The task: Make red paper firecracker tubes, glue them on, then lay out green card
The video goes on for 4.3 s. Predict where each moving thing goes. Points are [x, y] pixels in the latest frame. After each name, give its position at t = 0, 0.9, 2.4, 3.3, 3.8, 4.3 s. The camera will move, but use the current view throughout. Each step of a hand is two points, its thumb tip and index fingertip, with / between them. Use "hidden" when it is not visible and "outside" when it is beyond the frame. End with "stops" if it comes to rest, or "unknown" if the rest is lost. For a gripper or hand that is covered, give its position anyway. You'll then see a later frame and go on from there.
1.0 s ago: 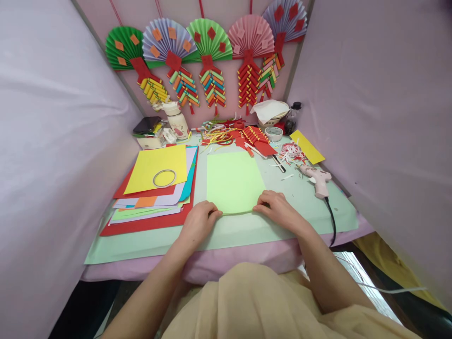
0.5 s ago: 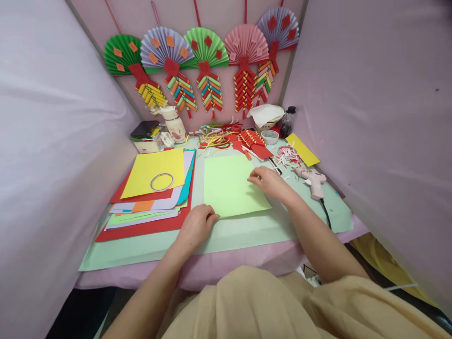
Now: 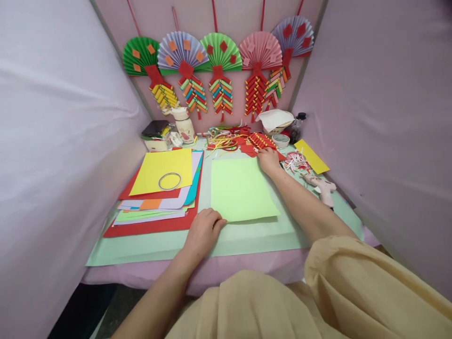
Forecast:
left hand: [224, 219]/[221, 226] [219, 226]/[217, 233] [222, 220]/[219, 226] [220, 217]/[216, 224] [220, 217]/[214, 223] [219, 216]/[214, 216]
right hand: [259, 157]/[255, 157] [263, 221]/[263, 225] [250, 218]/[252, 224] [250, 215]/[257, 221] stops

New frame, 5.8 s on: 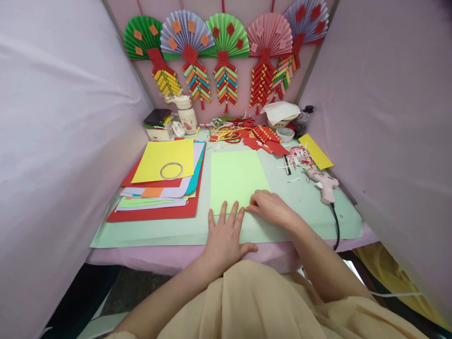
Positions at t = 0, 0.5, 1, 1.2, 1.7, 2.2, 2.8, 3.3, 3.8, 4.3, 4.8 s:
right hand: [247, 207]/[256, 212] [269, 206]/[270, 209] [271, 205]/[276, 209] [271, 205]/[277, 209] [273, 203]/[279, 208] [281, 200]/[281, 201] [265, 222]/[255, 211] [268, 221]/[260, 211] [278, 221]/[271, 209] [278, 221]/[273, 209] [263, 218]/[252, 215]

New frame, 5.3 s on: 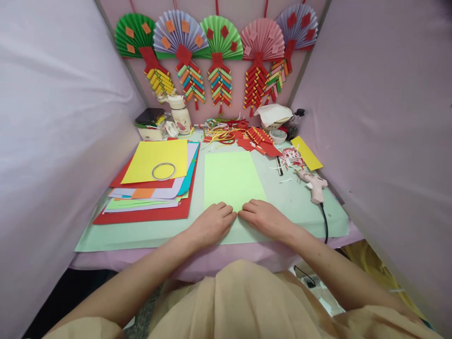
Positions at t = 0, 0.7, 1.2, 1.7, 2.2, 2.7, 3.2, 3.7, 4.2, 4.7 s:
left hand: [232, 221]/[233, 221] [200, 225]/[206, 222] [220, 226]/[229, 219] [238, 232]/[240, 219] [229, 227]/[229, 221] [201, 225]/[206, 221] [211, 221]/[216, 216] [231, 221]/[234, 219] [203, 223]/[208, 221] [223, 218]/[224, 212]
right hand: [245, 217]/[244, 219] [275, 214]/[268, 216] [279, 211]/[270, 211] [252, 222]/[242, 217] [255, 217]/[252, 219] [280, 217]/[272, 216] [273, 214]/[263, 210] [249, 220]/[242, 219] [276, 217]/[267, 217] [270, 212]/[264, 208]

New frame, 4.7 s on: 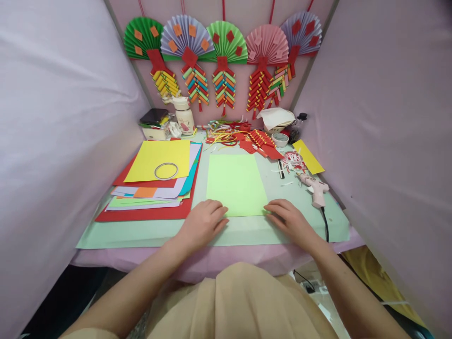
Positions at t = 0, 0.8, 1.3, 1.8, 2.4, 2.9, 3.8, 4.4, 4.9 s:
light green card sheet: [236, 185] [235, 182] [233, 181] [229, 182] [229, 178] [217, 171] [228, 184] [232, 181] [231, 179]
left hand: [225, 219]/[226, 213] [236, 211]/[234, 215] [238, 214]/[233, 217] [235, 208]/[232, 215] [223, 201]/[226, 204] [190, 184]/[193, 185] [224, 202]/[226, 195] [236, 217]/[237, 213] [226, 210]/[226, 211]
right hand: [272, 214]/[265, 211] [262, 213]/[259, 210] [259, 209]/[257, 213] [249, 209]/[250, 209] [265, 200]/[274, 185] [263, 203]/[263, 196] [255, 214]/[254, 206] [251, 209]/[246, 208] [241, 211]/[237, 211]

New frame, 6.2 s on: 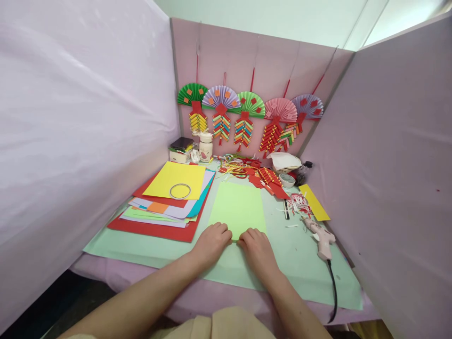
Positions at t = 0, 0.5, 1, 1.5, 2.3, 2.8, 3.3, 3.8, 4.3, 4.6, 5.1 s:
left hand: [229, 238]/[226, 243] [222, 234]/[219, 240] [220, 232]/[217, 240] [219, 231]/[214, 238] [215, 233]/[207, 239] [216, 233]/[208, 238] [215, 233]/[207, 237] [215, 234]/[213, 239] [214, 233]/[209, 239] stops
right hand: [241, 239]/[242, 244] [254, 240]/[256, 248] [264, 241]/[267, 248] [263, 241]/[267, 249] [265, 242]/[270, 250] [265, 242]/[271, 250] [265, 243]/[271, 250] [261, 242]/[263, 248] [263, 242]/[268, 249] stops

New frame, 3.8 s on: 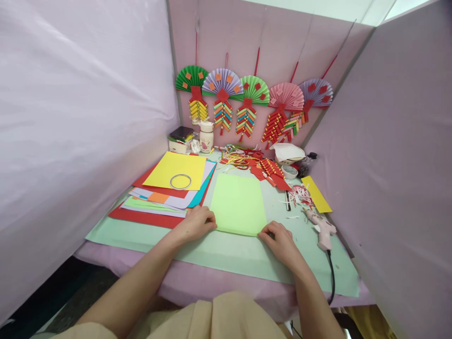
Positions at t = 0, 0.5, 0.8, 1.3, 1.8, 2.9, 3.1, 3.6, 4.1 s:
left hand: [215, 224]/[213, 229] [215, 224]/[210, 229] [214, 224]/[209, 229] [214, 224]/[209, 229] [215, 224]/[218, 230] [239, 256]/[237, 228] stops
right hand: [261, 233]/[263, 239] [263, 232]/[268, 239] [266, 232]/[270, 240] [265, 233]/[270, 239] [265, 235]/[259, 237] [252, 250]/[249, 232] stops

